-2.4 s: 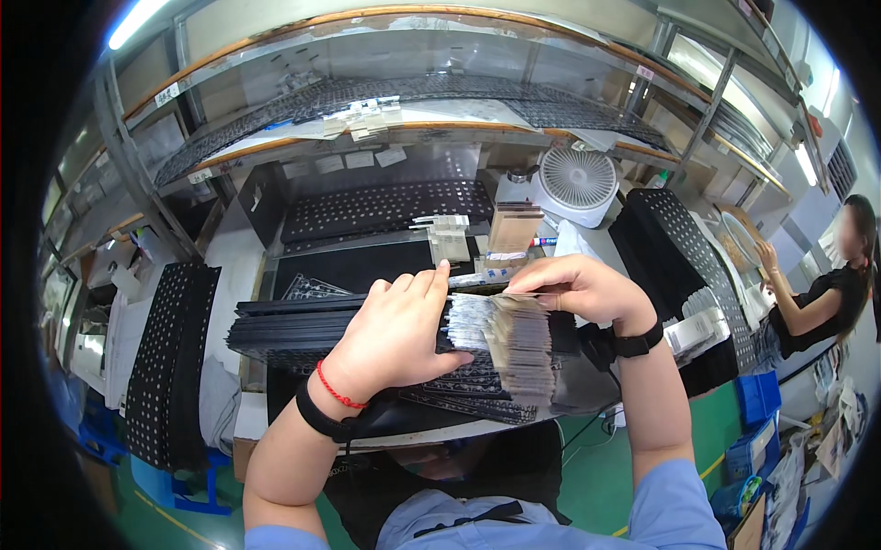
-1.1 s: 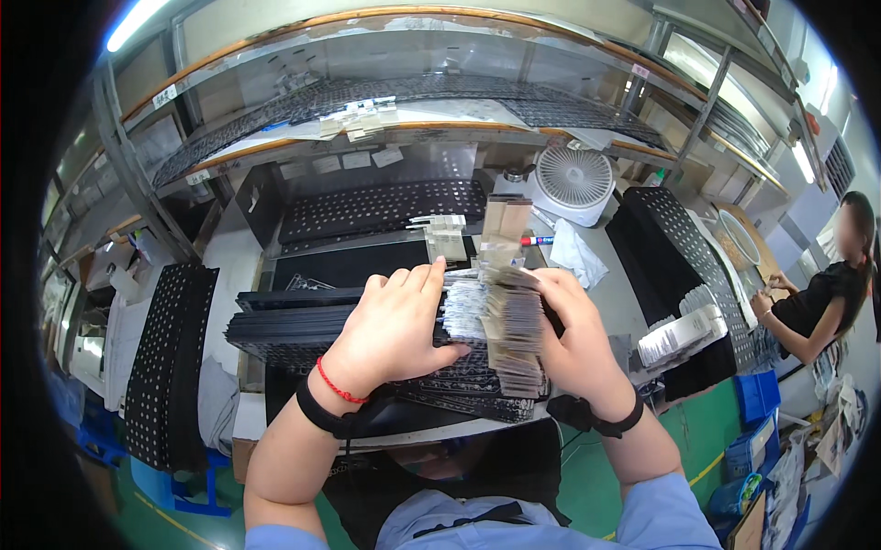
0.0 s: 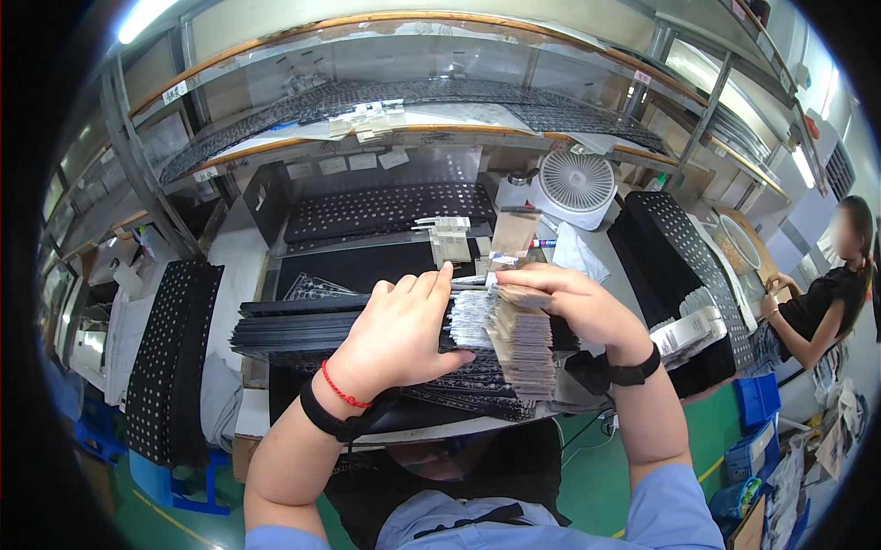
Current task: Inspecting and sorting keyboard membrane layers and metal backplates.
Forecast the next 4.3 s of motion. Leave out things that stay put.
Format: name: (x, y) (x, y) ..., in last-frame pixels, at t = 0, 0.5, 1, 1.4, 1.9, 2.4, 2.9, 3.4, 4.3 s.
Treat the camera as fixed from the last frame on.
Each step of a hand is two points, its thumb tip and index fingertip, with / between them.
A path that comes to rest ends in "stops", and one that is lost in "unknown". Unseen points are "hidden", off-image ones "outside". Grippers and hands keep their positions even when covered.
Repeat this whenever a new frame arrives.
right hand: (547, 307)/(498, 279) (524, 282)/(500, 267) (522, 284)/(518, 274) (519, 280)/(521, 239) (526, 278)/(538, 273) (519, 278)/(533, 280) (518, 283)/(518, 277) (504, 263)/(499, 265) (521, 266)/(539, 257)

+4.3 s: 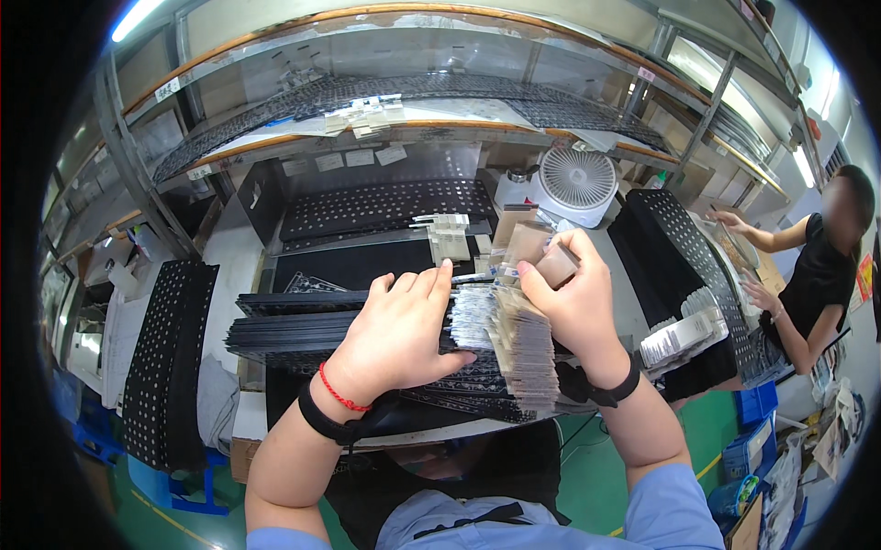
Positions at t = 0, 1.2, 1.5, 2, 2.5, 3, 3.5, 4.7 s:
left hand: (462, 353)/(445, 264) (464, 354)/(445, 266) (464, 352)/(448, 271) (463, 346)/(443, 265) (477, 345)/(464, 255) (485, 350)/(480, 262) (499, 343)/(484, 261) (507, 340)/(484, 286)
right hand: (524, 266)/(542, 257) (540, 284)/(498, 268) (532, 386)/(534, 251) (503, 365)/(521, 277) (498, 363)/(527, 259) (489, 373)/(538, 238) (476, 369)/(574, 243) (517, 358)/(532, 256)

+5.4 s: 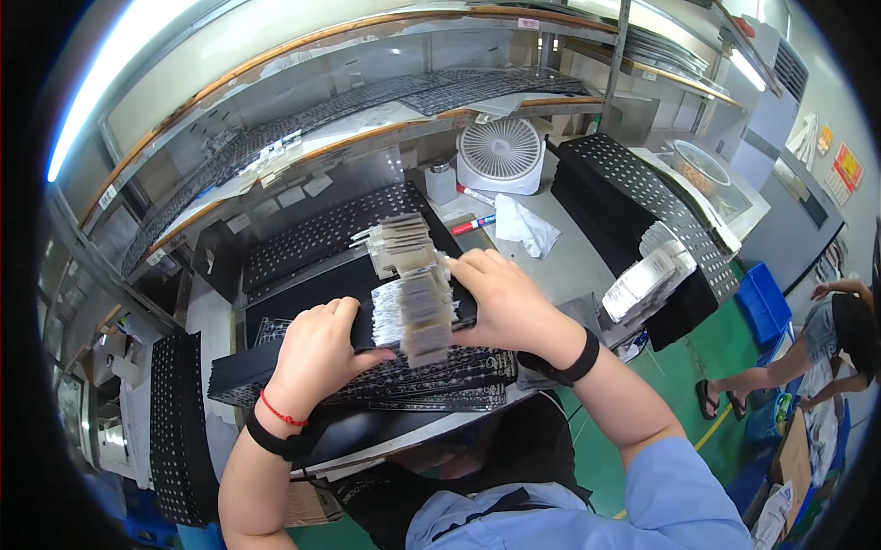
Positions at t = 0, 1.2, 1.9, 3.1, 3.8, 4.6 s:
stack of black dotted keyboard membranes: (355, 341) (368, 320) (244, 434) (493, 385) (686, 184) (670, 213)
left hand: (382, 356)/(351, 318) (353, 331)/(356, 305) (160, 342)/(176, 327) (258, 324)/(300, 276) (605, 76)/(599, 83) (548, 120)/(552, 125)
right hand: (456, 338)/(453, 259) (455, 338)/(479, 254) (443, 448)/(411, 478) (627, 439)/(669, 377) (773, 260)/(764, 249) (760, 269)/(749, 257)

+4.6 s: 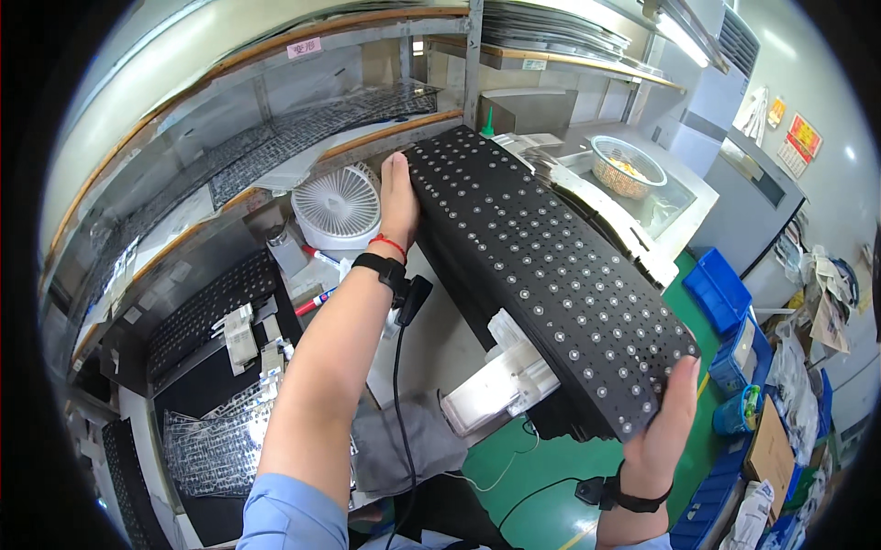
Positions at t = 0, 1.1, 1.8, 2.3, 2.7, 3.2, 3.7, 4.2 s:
stack of black dotted keyboard membranes: (551, 268) (500, 260) stops
stack of shiny circuit membrane sheets: (248, 440) (248, 440) (261, 437) (263, 430) (281, 423) (258, 441) stops
left hand: (394, 154)/(411, 154) (320, 186)/(360, 201) (180, 453)/(162, 441) (173, 420)/(178, 435) (170, 424)/(182, 435) (160, 422)/(175, 431) stops
right hand: (688, 355)/(676, 326) (677, 446)/(702, 412) (303, 394)/(324, 338) (320, 405)/(347, 359) (402, 440)/(401, 407) (358, 471)/(355, 425) (331, 407)/(359, 366) (323, 397)/(351, 361)

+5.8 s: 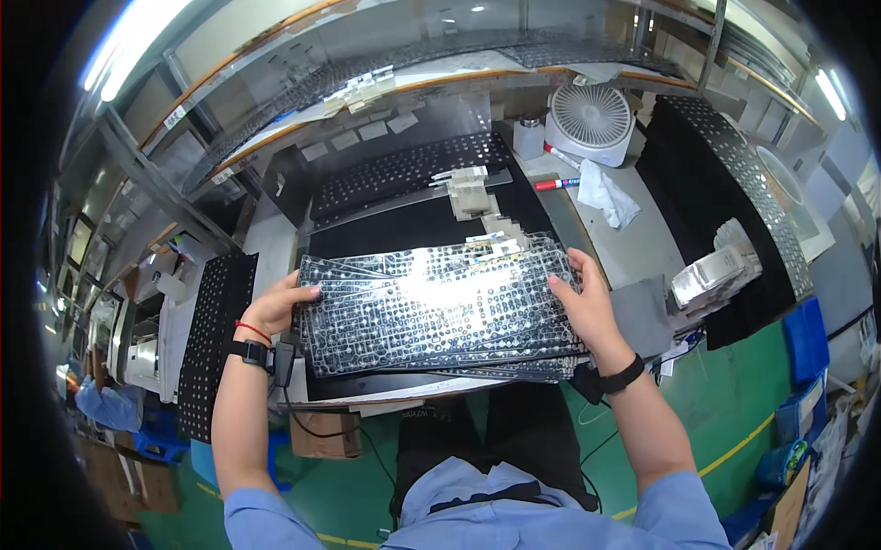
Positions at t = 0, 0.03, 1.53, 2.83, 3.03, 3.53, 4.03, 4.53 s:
stack of shiny circuit membrane sheets: (440, 308) (440, 308) (430, 319) (403, 273) (416, 279) (429, 289) stops
left hand: (320, 290)/(326, 275) (320, 293)/(326, 275) (301, 326)/(290, 301) (290, 309)/(270, 291) (293, 306)/(275, 281) (279, 279)/(285, 279) (281, 275)/(294, 272) (272, 317)/(259, 293)
right hand: (550, 280)/(568, 253) (550, 280)/(567, 253) (546, 297)/(571, 225) (511, 231)/(527, 207) (536, 265)/(551, 225) (563, 238)/(563, 218) (554, 248)/(548, 213) (525, 272)/(545, 230)

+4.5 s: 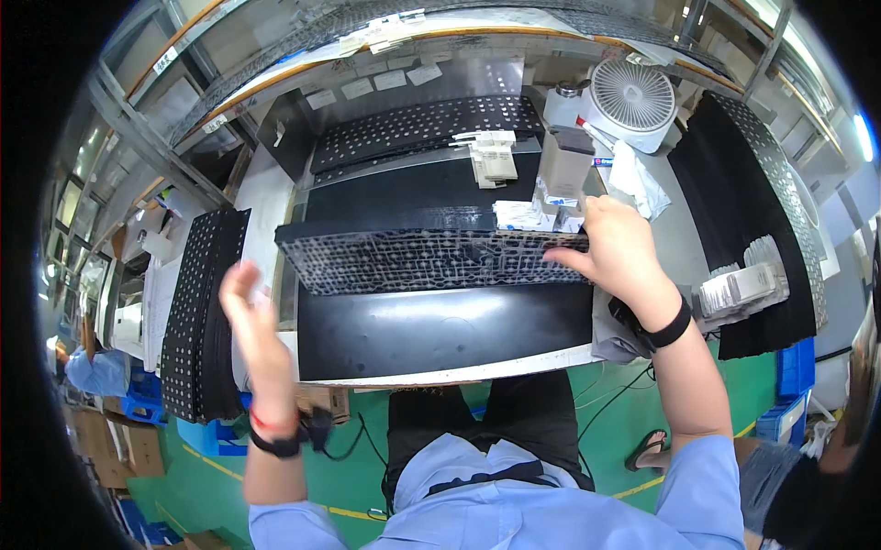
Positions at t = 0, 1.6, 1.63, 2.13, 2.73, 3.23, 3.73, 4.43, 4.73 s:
stack of shiny circuit membrane sheets: (434, 256) (445, 273) (443, 277) (446, 280) (446, 280) (446, 280) (444, 279) (453, 279) (453, 284)
gray cloth: (619, 330) (619, 330) (619, 330) (637, 333) (631, 315) (621, 328) stops
light gray cloth: hidden hidden hidden (254, 335) (276, 345) (289, 333) stops
left hand: (260, 292)/(246, 262) (354, 252)/(341, 251) (348, 248)/(339, 244) (271, 341)/(260, 309) (274, 330)/(273, 335) (218, 224)/(231, 223) (282, 195)/(294, 194) (301, 187)/(318, 189) (311, 194)/(332, 196)
right hand: (553, 256)/(582, 213) (536, 237)/(547, 218) (540, 238)/(548, 215) (616, 322)/(626, 277) (616, 305)/(624, 292) (578, 290)/(568, 207) (557, 291)/(535, 198) (565, 236)/(568, 224) (570, 252)/(574, 241)

